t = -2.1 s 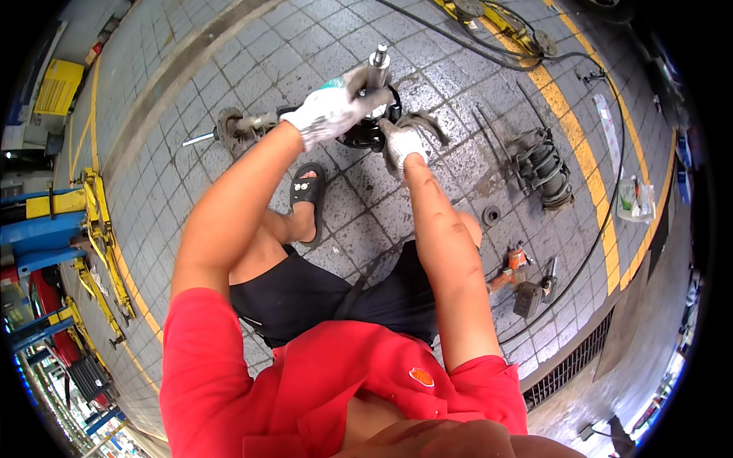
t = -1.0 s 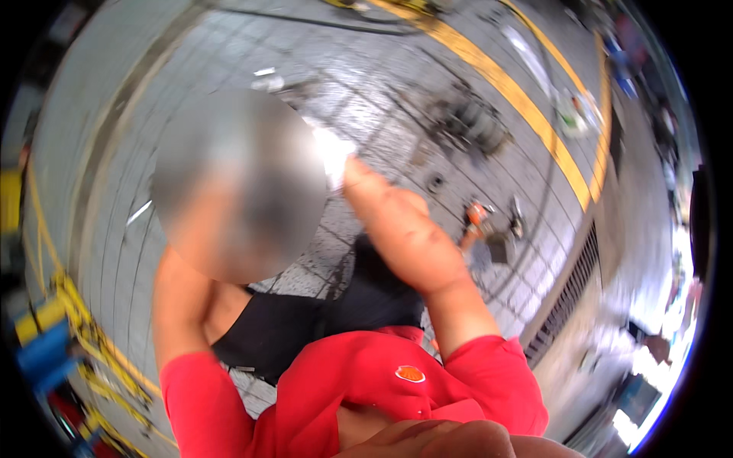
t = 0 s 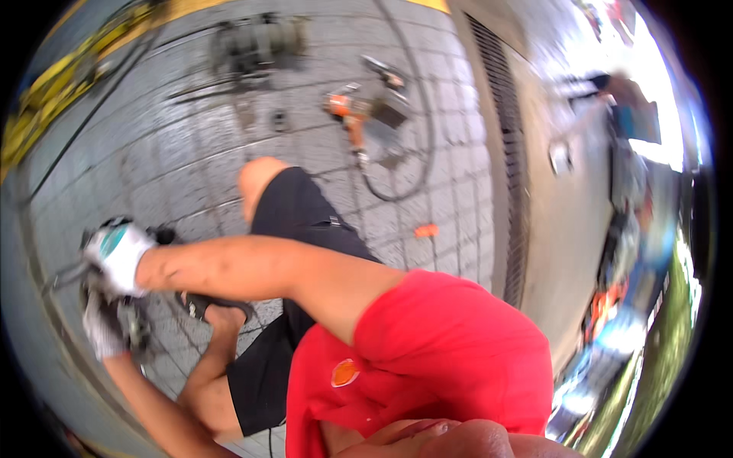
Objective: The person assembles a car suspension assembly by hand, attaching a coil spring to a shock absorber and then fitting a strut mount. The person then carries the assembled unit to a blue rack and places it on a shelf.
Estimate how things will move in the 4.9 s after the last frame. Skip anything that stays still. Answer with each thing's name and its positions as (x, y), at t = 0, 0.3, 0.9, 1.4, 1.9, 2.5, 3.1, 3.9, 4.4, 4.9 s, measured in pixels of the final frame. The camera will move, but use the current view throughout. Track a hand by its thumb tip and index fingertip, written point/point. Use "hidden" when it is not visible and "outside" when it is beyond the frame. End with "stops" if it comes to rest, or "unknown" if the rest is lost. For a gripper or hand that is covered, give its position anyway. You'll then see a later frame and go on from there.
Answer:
black shock absorber with chrome rod: (112, 243) (119, 258) (119, 251) (128, 238) (126, 236) (128, 236) (127, 234) (131, 241) (130, 229) (130, 217)
curved gray rubber spring pad: (133, 321) (117, 276) (123, 263) (126, 262) (126, 259) (126, 260) (126, 261) (122, 261) (130, 257) (132, 251)
left hand: (91, 294)/(91, 280) (102, 264)/(100, 257) (110, 258)/(101, 250) (108, 261)/(103, 251) (103, 256)/(105, 244) (114, 256)/(94, 248) (116, 253)/(118, 251) (116, 264)/(116, 259) (117, 254)/(119, 253) (110, 242)/(112, 239)
right hand: (107, 281)/(103, 265) (106, 266)/(104, 241) (118, 252)/(107, 226) (153, 265)/(147, 245) (137, 255)/(138, 249) (139, 263)/(143, 251) (141, 263)/(148, 245) (115, 210)/(115, 201) (113, 204)/(116, 200) (118, 183)/(117, 179)

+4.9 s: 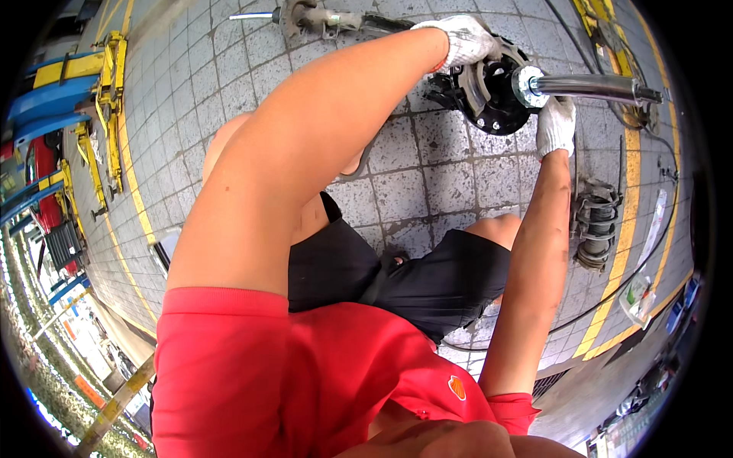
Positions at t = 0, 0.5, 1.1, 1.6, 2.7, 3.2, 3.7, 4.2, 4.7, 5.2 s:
black shock absorber with chrome rod: (507, 86) (508, 89) (490, 81) (476, 69) (487, 77) (503, 83) (500, 78) (500, 81) (513, 91) (520, 86)
curved gray rubber spring pad: (474, 78) (474, 83) (454, 72) (442, 61) (449, 71) (468, 78) (469, 61) (475, 67) (492, 75) (488, 66)
left hand: (501, 60)/(486, 51) (511, 48)/(495, 42) (509, 52)/(495, 43) (475, 28)/(466, 18) (487, 53)/(469, 52) (492, 63)/(461, 46) (468, 33)/(455, 35) (454, 82)/(458, 68) (467, 78)/(474, 69) (478, 79)/(487, 72)
right hand: (543, 82)/(541, 77) (536, 94)/(537, 86) (517, 80)/(523, 75) (527, 77)/(511, 71) (513, 78)/(513, 71) (502, 104)/(538, 111) (472, 81)/(530, 89) (475, 95)/(530, 100) (493, 102)/(533, 105) (498, 99)/(488, 70)

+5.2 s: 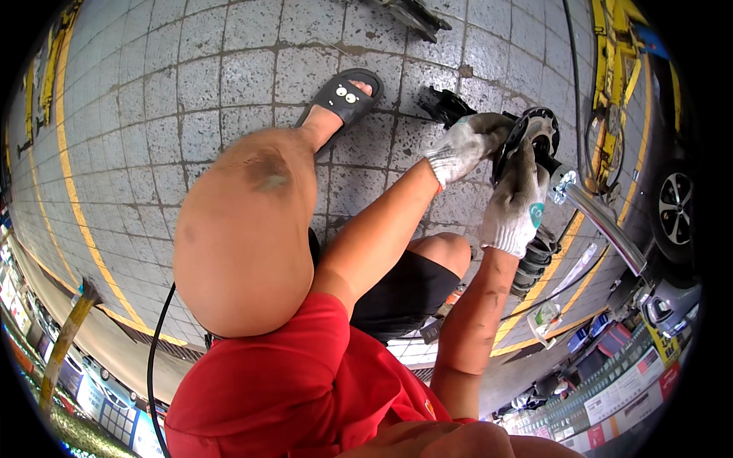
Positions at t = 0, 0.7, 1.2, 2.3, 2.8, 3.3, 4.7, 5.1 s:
black shock absorber with chrome rod: (543, 167) (538, 160) (542, 160) (542, 164) (541, 160) (532, 154) (517, 136) (505, 151)
curved gray rubber spring pad: (527, 135) (524, 130) (526, 126) (527, 129) (527, 125) (514, 123) (513, 110) (511, 126)
left hand: (505, 135)/(513, 127) (496, 142)/(506, 129) (498, 150)/(508, 129) (498, 147)/(508, 134) (494, 152)/(504, 138) (487, 137)/(483, 107) (510, 133)/(502, 113) (537, 129)/(507, 91)
right hand: (519, 169)/(525, 139) (516, 167)/(523, 136) (495, 165)/(519, 138) (500, 160)/(517, 135) (489, 163)/(517, 134) (488, 186)/(510, 163) (539, 146)/(531, 135) (522, 145)/(518, 136)

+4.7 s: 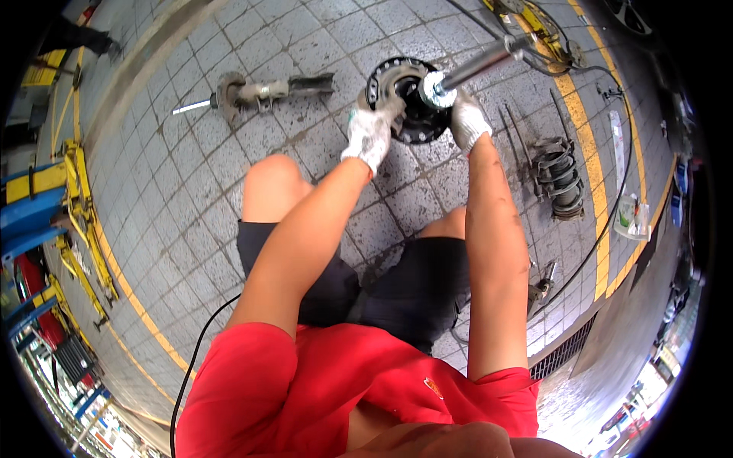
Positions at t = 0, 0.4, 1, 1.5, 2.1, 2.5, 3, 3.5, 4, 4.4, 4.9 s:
black shock absorber with chrome rod: (419, 97) (427, 114) (419, 113) (410, 116) (417, 120) (425, 129) (408, 114) (411, 116) (461, 82) (504, 78) (494, 73)
curved gray rubber spring pad: (387, 87) (396, 98) (389, 108) (377, 116) (390, 126) (393, 134) (376, 116) (381, 118) (437, 100) (487, 94) (475, 87)
left hand: (397, 103)/(387, 96) (404, 82)/(381, 79) (421, 80)/(406, 81) (379, 88)/(392, 91) (396, 106)/(402, 97) (395, 120)/(401, 99) (380, 79)/(386, 83) (391, 87)/(400, 88) (431, 60)/(439, 61) (473, 54)/(474, 56) (457, 50)/(455, 52)
right hand: (446, 85)/(441, 84) (445, 97)/(443, 93) (417, 87)/(420, 84) (401, 87)/(410, 82) (403, 88)/(406, 86) (400, 94)/(406, 92) (392, 86)/(401, 82) (494, 184)/(500, 187) (542, 228)/(542, 228) (562, 204)/(558, 205) (568, 176)/(561, 174)

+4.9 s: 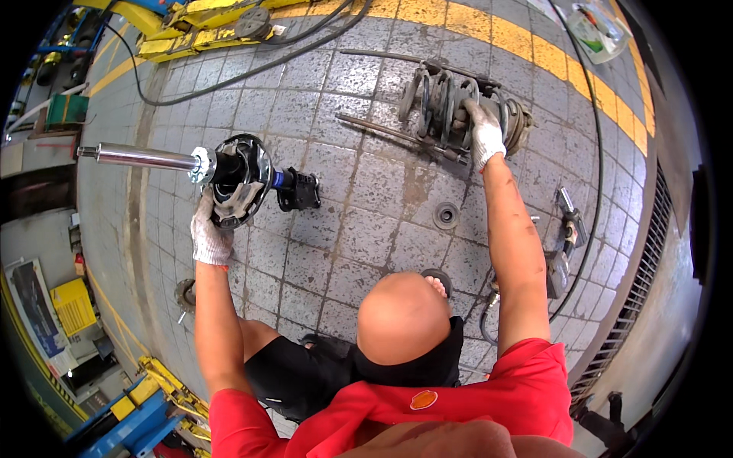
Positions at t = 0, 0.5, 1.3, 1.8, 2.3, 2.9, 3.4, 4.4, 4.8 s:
coil spring with mount and compressor clamps: (460, 112) (463, 112) (601, 137) hidden hidden hidden hidden (111, 99) (112, 106)
left hand: (206, 190)/(218, 178) (204, 187)/(221, 180) (450, 274)/(467, 222) (313, 243)/(176, 35) unknown
right hand: (469, 101)/(462, 105) (482, 97)/(472, 98) (657, 116)/(643, 123) unknown

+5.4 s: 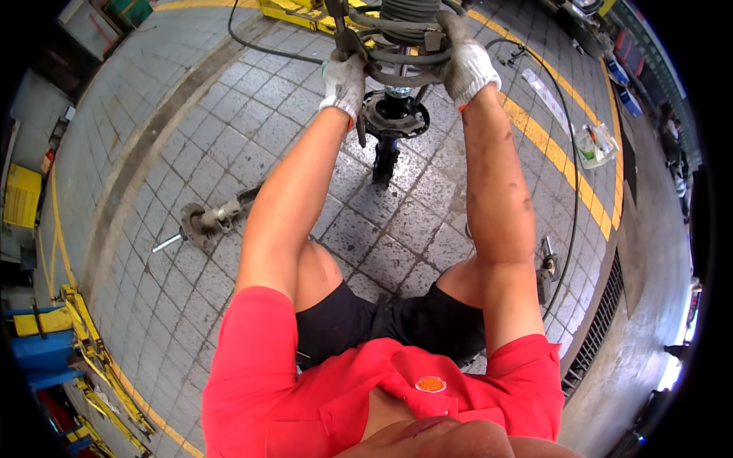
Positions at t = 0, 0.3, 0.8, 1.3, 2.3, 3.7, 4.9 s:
coil spring with mount and compressor clamps: (403, 25) (401, 29) (393, 32) (397, 41) (411, 36) (397, 57) (412, 82)
left hand: (359, 53)/(358, 47) (353, 53)/(355, 47) (355, 57)/(358, 51) (358, 67)/(360, 67) (367, 69)/(362, 65) (367, 84)/(364, 77) (374, 81)/(382, 73)
right hand: (440, 28)/(430, 19) (439, 18)/(423, 20) (438, 16)/(419, 26) (434, 34)/(424, 34) (446, 28)/(437, 29) (428, 49)/(421, 47) (449, 38)/(426, 38)

